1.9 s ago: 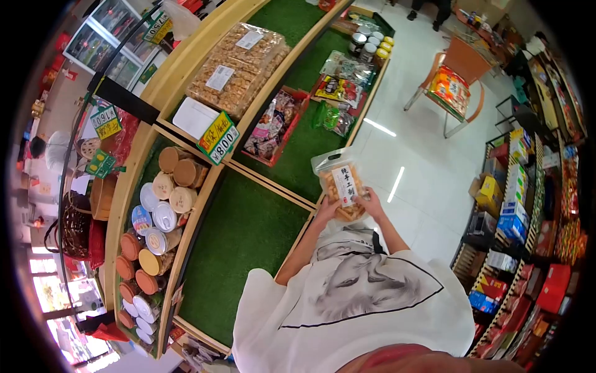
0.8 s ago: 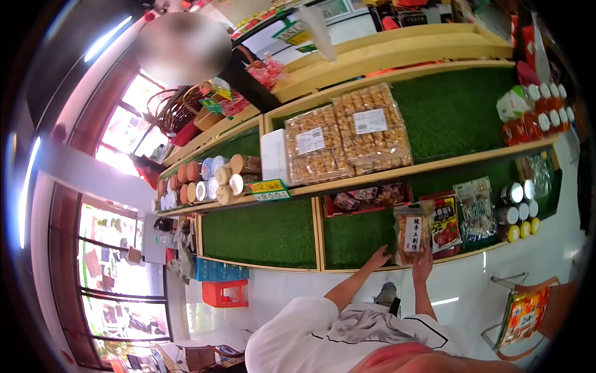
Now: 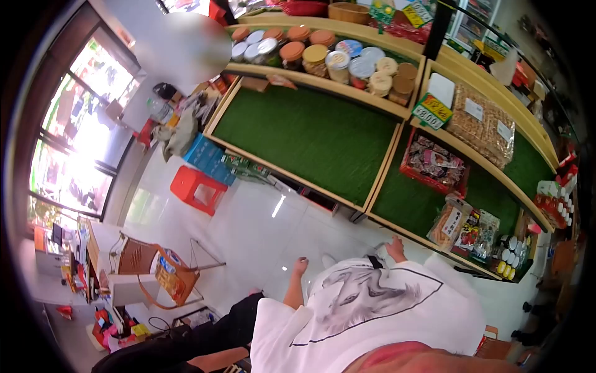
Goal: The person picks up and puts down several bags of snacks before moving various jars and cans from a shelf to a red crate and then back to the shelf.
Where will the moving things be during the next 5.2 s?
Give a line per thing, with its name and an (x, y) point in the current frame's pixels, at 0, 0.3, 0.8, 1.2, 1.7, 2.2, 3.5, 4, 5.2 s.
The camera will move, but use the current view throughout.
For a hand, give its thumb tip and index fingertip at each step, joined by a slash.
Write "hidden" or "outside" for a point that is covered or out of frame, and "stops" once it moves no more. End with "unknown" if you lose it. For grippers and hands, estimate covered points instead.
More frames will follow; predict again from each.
green artificial grass mat: (305, 138) (305, 138) (305, 138) (305, 138) (305, 138) (305, 138) (305, 138) (292, 140) (297, 139)
left hand: (308, 258)/(306, 256) (285, 288)/(285, 288) (273, 250)/(273, 251) (259, 205)/(259, 204) (256, 180)/(256, 180) (232, 169)/(233, 171) (231, 154)/(234, 152) (227, 143)/(231, 138) (232, 152)/(239, 147)
right hand: (386, 244)/(393, 237) (357, 228)/(362, 219) (346, 207)/(354, 196) (333, 190)/(339, 192) (321, 185)/(324, 187) (278, 173)/(288, 172) (273, 164)/(276, 162) (273, 151)/(276, 148) (272, 166)/(281, 166)

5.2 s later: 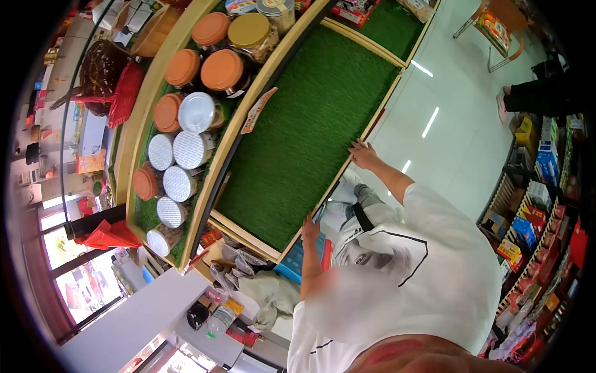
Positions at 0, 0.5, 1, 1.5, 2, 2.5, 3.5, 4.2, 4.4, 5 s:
small can with silver lid: (162, 241) (162, 241) (162, 241) (162, 241) (162, 241) (162, 241) (160, 239) (251, 274) (299, 256) (321, 290)
left hand: (319, 218)/(309, 210) (323, 213)/(309, 207) (327, 210)/(313, 204) (331, 202)/(319, 197) (331, 201)/(323, 194) (328, 200)/(323, 197) (159, 250)/(156, 240) (250, 294)/(234, 279) (294, 274)/(282, 262) (316, 305)/(308, 297)
right hand: (352, 159)/(349, 149) (353, 162)/(349, 149) (358, 167)/(351, 148) (359, 169)/(352, 149) (354, 163)/(350, 148) (367, 162)/(367, 154) (161, 253)/(155, 229) (263, 285)/(245, 268) (306, 264)/(295, 245) (322, 298)/(310, 289)

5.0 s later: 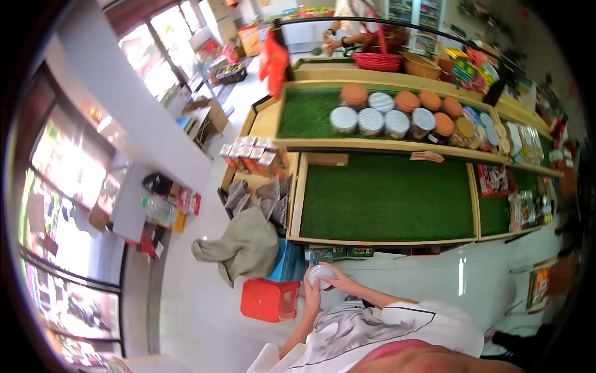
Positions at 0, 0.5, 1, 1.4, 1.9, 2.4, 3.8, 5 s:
small can with silver lid: (321, 276) (265, 314) (244, 312) stops
clear jar with patterned white lid: (344, 120) (344, 120) (344, 120) (344, 120) (344, 120) (344, 120) (336, 116) (304, 276)
left hand: (316, 276)/(313, 266) (256, 316)/(255, 314) (238, 314)/(234, 313) (245, 321)/(245, 319) (271, 321)/(273, 322) (324, 212)/(326, 208) (336, 122)/(320, 111) (295, 275)/(296, 269)
right hand: (322, 278)/(320, 265) (255, 315)/(257, 312) (240, 314)/(240, 307) (248, 311)/(246, 305) (337, 285)/(338, 282) (358, 201)/(357, 196) (343, 136)/(349, 122) (308, 273)/(310, 263)

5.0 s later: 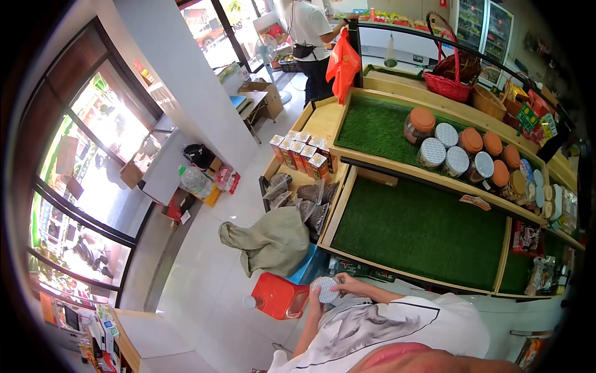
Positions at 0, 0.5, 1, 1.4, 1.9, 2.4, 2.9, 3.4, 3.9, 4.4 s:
clear jar with patterned white lid: (325, 290) (293, 301) (275, 305) (264, 312) (245, 304) stops
left hand: (317, 287)/(320, 281) (283, 298)/(291, 295) (267, 304)/(264, 302) (255, 314)/(255, 314) (240, 305)/(239, 308) (237, 305)/(238, 307) (239, 310)/(243, 312) (326, 272)/(327, 275) (436, 143)/(427, 128) (425, 127)/(414, 118)
right hand: (331, 290)/(335, 279) (293, 301)/(305, 292) (271, 304)/(277, 296) (256, 312)/(264, 306) (240, 303)/(244, 299) (238, 303)/(241, 296) (286, 307)/(288, 301) (397, 269)/(396, 267) (440, 144)/(447, 137) (426, 126)/(440, 121)

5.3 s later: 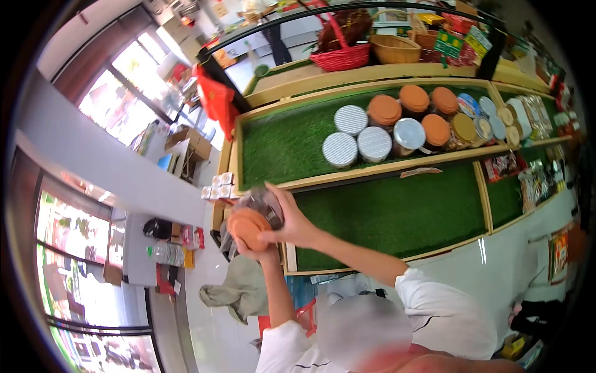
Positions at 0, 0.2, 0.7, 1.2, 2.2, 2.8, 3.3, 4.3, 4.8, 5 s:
clear jar with orange lid: (254, 220) (274, 288) (285, 336) (286, 345) (279, 342) stops
clear jar with patterned white lid: (340, 150) (340, 150) (340, 150) (340, 150) (340, 150) (340, 150) (340, 149) (276, 344) (271, 351) (272, 350)
left hand: (233, 240)/(235, 215) (262, 300)/(260, 287) (275, 342)/(272, 337) (273, 351)/(279, 350) (295, 346)/(296, 348) (329, 188)/(321, 175) (337, 153)/(324, 145) (274, 349)/(268, 352) (268, 354)/(267, 356) (270, 354)/(269, 355)
right hand: (261, 238)/(271, 184) (278, 293)/(277, 264) (273, 337)/(284, 324) (273, 351)/(274, 335) (293, 334)/(292, 326) (365, 178)/(369, 166) (344, 167)/(356, 152) (274, 345)/(274, 336) (269, 352)/(269, 347) (270, 352)/(270, 347)

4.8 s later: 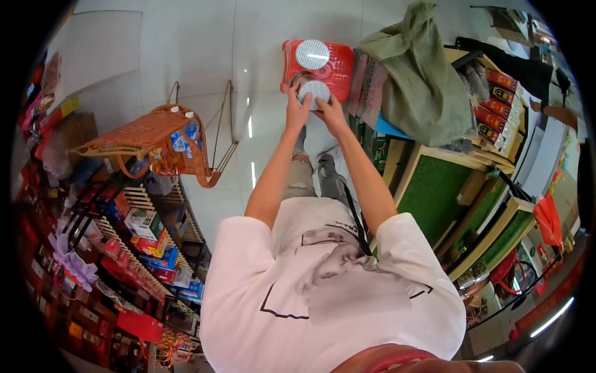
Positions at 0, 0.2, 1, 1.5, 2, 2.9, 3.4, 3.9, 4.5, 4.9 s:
clear jar with patterned white lid: (466, 282) (466, 282) (466, 282) (466, 282) (471, 289) (390, 142) (346, 67) (342, 63) (342, 63) hidden
left hand: (310, 95)/(299, 84) (306, 92)/(295, 81) (340, 156)/(331, 150) (463, 288)/(469, 284) (469, 291)/(476, 285) (394, 154)/(384, 135) (352, 71)/(336, 66) (344, 99)/(342, 95) (427, 200)/(422, 197) (479, 283)/(486, 278)
right hand: (317, 99)/(320, 91) (315, 98)/(317, 89) (393, 193)/(394, 186) (457, 288)/(455, 285) (463, 294)/(462, 295) (401, 152)/(408, 137) (348, 67)/(355, 56) (354, 100)/(354, 94) (440, 234)/(443, 229) (474, 279)/(471, 285)

